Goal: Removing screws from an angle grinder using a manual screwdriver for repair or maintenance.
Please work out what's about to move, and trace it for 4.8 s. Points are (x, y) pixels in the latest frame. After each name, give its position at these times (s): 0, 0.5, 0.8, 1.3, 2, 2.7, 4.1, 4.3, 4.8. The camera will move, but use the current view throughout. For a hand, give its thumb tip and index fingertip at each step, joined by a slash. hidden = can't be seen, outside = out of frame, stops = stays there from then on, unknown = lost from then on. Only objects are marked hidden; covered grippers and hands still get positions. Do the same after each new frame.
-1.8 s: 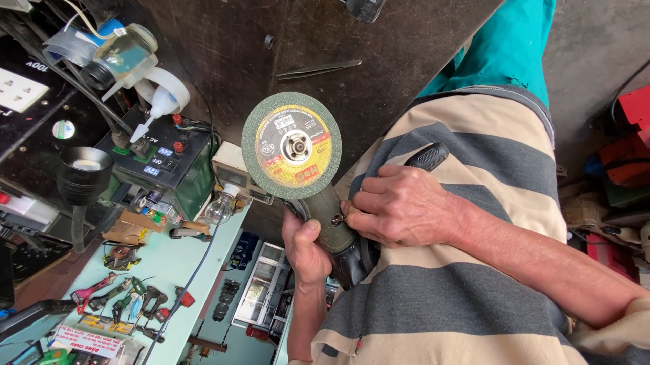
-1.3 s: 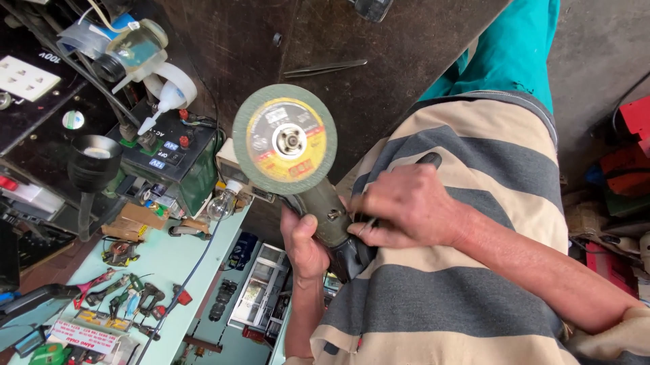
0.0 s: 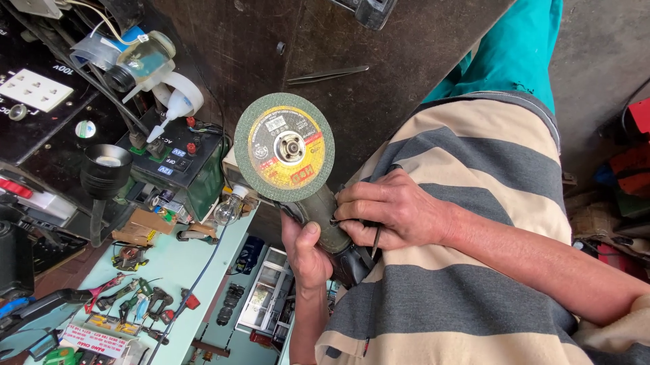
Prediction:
angle grinder with green disc: (309, 192) (311, 190) (311, 191) (312, 190) (311, 187) (297, 189) (295, 186) (285, 189) (283, 189)
black-handled screwdriver: (386, 206) (390, 204) (385, 208) (381, 212) (364, 206) (385, 177) (395, 182) (382, 101) (298, 73)
metal tweezers: (327, 75) (327, 75) (327, 75) (327, 75) (327, 75) (327, 75) (327, 75) (327, 75) (296, 67)
left hand: (311, 219)/(289, 176) (310, 219)/(292, 176) (312, 219)/(294, 176) (314, 218)/(295, 177) (311, 214)/(295, 174) (300, 216)/(294, 183) (295, 213)/(290, 179) (284, 215)/(296, 184) (281, 216)/(299, 188)
right hand: (340, 221)/(336, 223) (346, 217)/(333, 215) (343, 221)/(334, 219) (337, 220)/(334, 220) (331, 211)/(338, 212) (343, 210)/(346, 206) (354, 198)/(358, 200) (358, 104)/(349, 102) (294, 88)/(283, 82)

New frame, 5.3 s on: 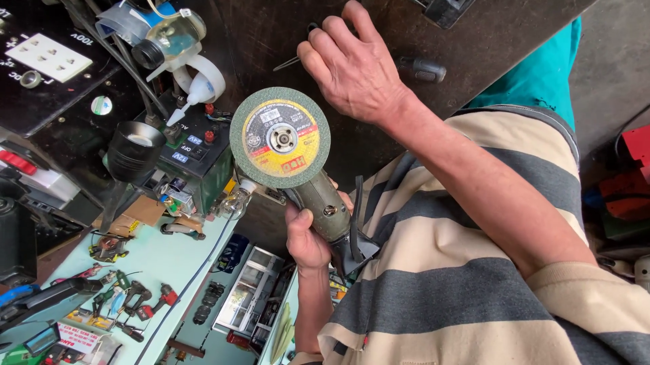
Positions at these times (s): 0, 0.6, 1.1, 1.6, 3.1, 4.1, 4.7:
angle grinder with green disc: (309, 185) (304, 186) (307, 189) (310, 189) (309, 188) (322, 188) (325, 189)
metal tweezers: (313, 54) (373, 209) (378, 210) stops
left hand: (309, 213)/(321, 185) (310, 217)/(314, 183) (316, 222)/(318, 185) (318, 222)/(322, 185) (307, 213)/(323, 184) (320, 217)/(319, 181) (320, 219)/(307, 178)
right hand: (309, 52)/(308, 49) (379, 214)/(376, 205) (373, 212)/(369, 209) (377, 212)/(371, 210) (381, 214)/(379, 198) (365, 210)/(358, 208) (364, 212)/(356, 209)

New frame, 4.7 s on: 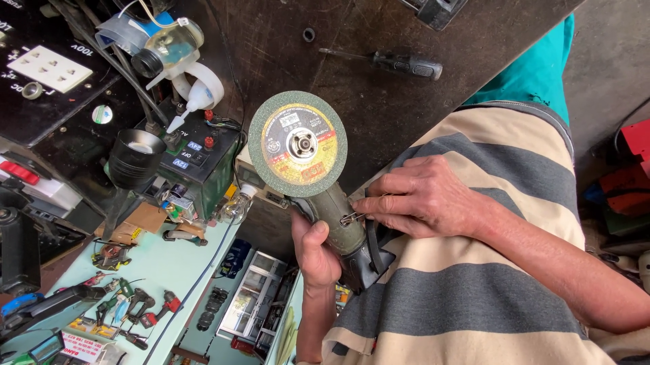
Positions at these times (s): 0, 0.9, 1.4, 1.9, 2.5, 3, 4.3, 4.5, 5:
angle grinder with green disc: (324, 191) (285, 211) (277, 216) (280, 224) (287, 226) (290, 222) (292, 215) (294, 216) (293, 210)
metal tweezers: (379, 208) (363, 225) (363, 229) (362, 229) (366, 230) (368, 229) (369, 225) stops
left hand: (320, 220)/(305, 181) (311, 240)/(297, 204) (306, 244)/(298, 196) (312, 247)/(301, 199) (314, 249)/(299, 197) (316, 246)/(303, 195) (319, 242)/(306, 193) (323, 243)/(308, 195) (319, 239)/(309, 193)
right hand: (362, 213)/(355, 210) (358, 229)/(350, 214) (360, 234)/(354, 220) (358, 239)/(349, 227) (361, 249)/(351, 228) (366, 243)/(351, 227) (366, 235)/(357, 217) (364, 233)/(360, 213) (368, 231)/(364, 214)

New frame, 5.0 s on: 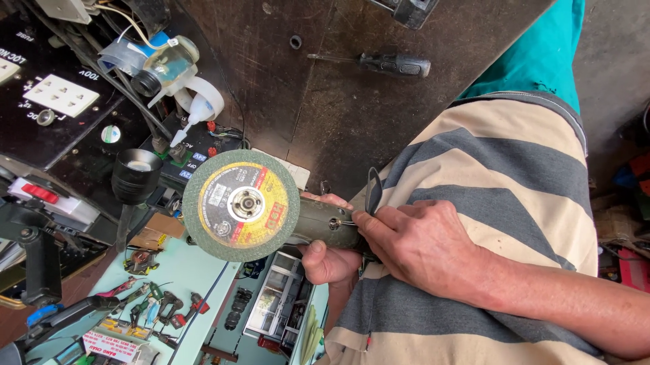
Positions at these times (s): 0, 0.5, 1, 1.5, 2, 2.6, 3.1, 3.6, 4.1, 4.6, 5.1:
angle grinder with green disc: (290, 216) (298, 213) (306, 210) (307, 209) (301, 209) (307, 205) (311, 202) (312, 202) (316, 199) stops
metal tweezers: (367, 223) (370, 219) (375, 218) (377, 216) (380, 214) (380, 209) (372, 216) (372, 211) (378, 229) (379, 237) (378, 218)
left hand: (317, 244)/(305, 198) (321, 242)/(310, 197) (327, 241)/(311, 196) (329, 241)/(315, 195) (324, 239)/(307, 196) (323, 233)/(304, 192) (325, 226)/(296, 186) (327, 225)/(297, 187) (326, 226)/(315, 184) (330, 228)/(313, 185) (327, 229)/(303, 186)
right hand: (365, 233)/(361, 217) (378, 216)/(383, 228) (383, 224)/(385, 230) (387, 226)/(389, 229) (375, 227)/(373, 210) (352, 222)/(339, 217) (351, 221)/(349, 220) (354, 216)/(352, 209) (355, 224)/(345, 222) (359, 224)/(351, 221) (353, 227)/(353, 210)

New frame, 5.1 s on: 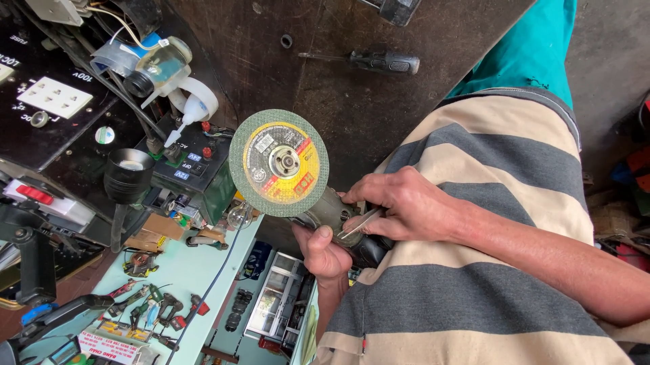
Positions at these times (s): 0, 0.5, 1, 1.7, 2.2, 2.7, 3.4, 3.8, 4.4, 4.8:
angle grinder with green disc: (315, 198) (315, 198) (315, 198) (307, 193) (310, 196) (315, 192) (296, 171) (294, 169) (276, 134) (283, 129)
metal tweezers: (372, 215) (366, 218) (366, 213) (373, 206) (374, 196) (370, 188) (365, 157) (363, 134) (339, 14) (351, 35)
left hand: (323, 227)/(299, 185) (326, 226)/(299, 187) (328, 226)/(302, 186) (316, 220)/(309, 182) (318, 224)/(298, 182) (322, 217)/(299, 178) (302, 196)/(312, 162) (304, 178)/(284, 154) (302, 137)/(266, 145) (317, 152)/(277, 127)
right hand: (347, 224)/(347, 207) (349, 222)/(354, 214) (352, 216)/(358, 216) (342, 218)/(344, 213) (344, 218)/(343, 213) (346, 212)/(350, 208) (334, 186)/(335, 178) (338, 170)/(351, 148) (365, 50)/(333, 19) (366, 93)/(360, 63)

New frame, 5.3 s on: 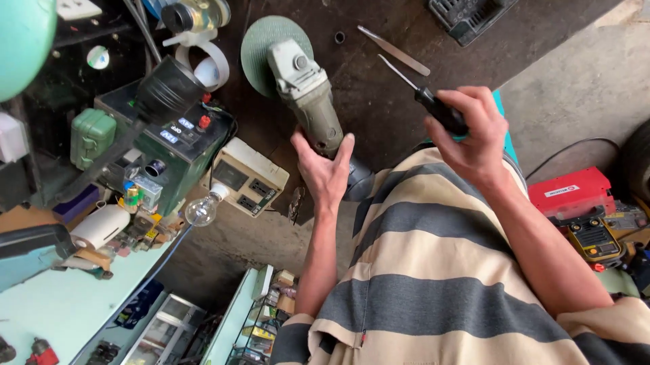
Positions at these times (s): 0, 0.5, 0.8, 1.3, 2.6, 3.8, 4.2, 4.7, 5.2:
angle grinder with green disc: (312, 107) (336, 106) stops
black-handled screwdriver: (429, 100) (414, 140) (413, 140) (409, 142) (404, 137) (415, 132) (410, 127) (412, 131) (410, 133)
left hand: (350, 137)/(308, 123) (361, 138)/(323, 123) (369, 131)/(328, 117) (370, 122)/(331, 113) (364, 126)/(326, 113) (370, 123)/(331, 111) stops
right hand: (428, 116)/(439, 92) (427, 140)/(430, 127) (432, 141)/(433, 131) (428, 144)/(431, 131) (408, 138)/(394, 130) (432, 113)/(430, 105) (434, 121)/(443, 109) (435, 133)/(439, 117) (434, 134)/(437, 113)

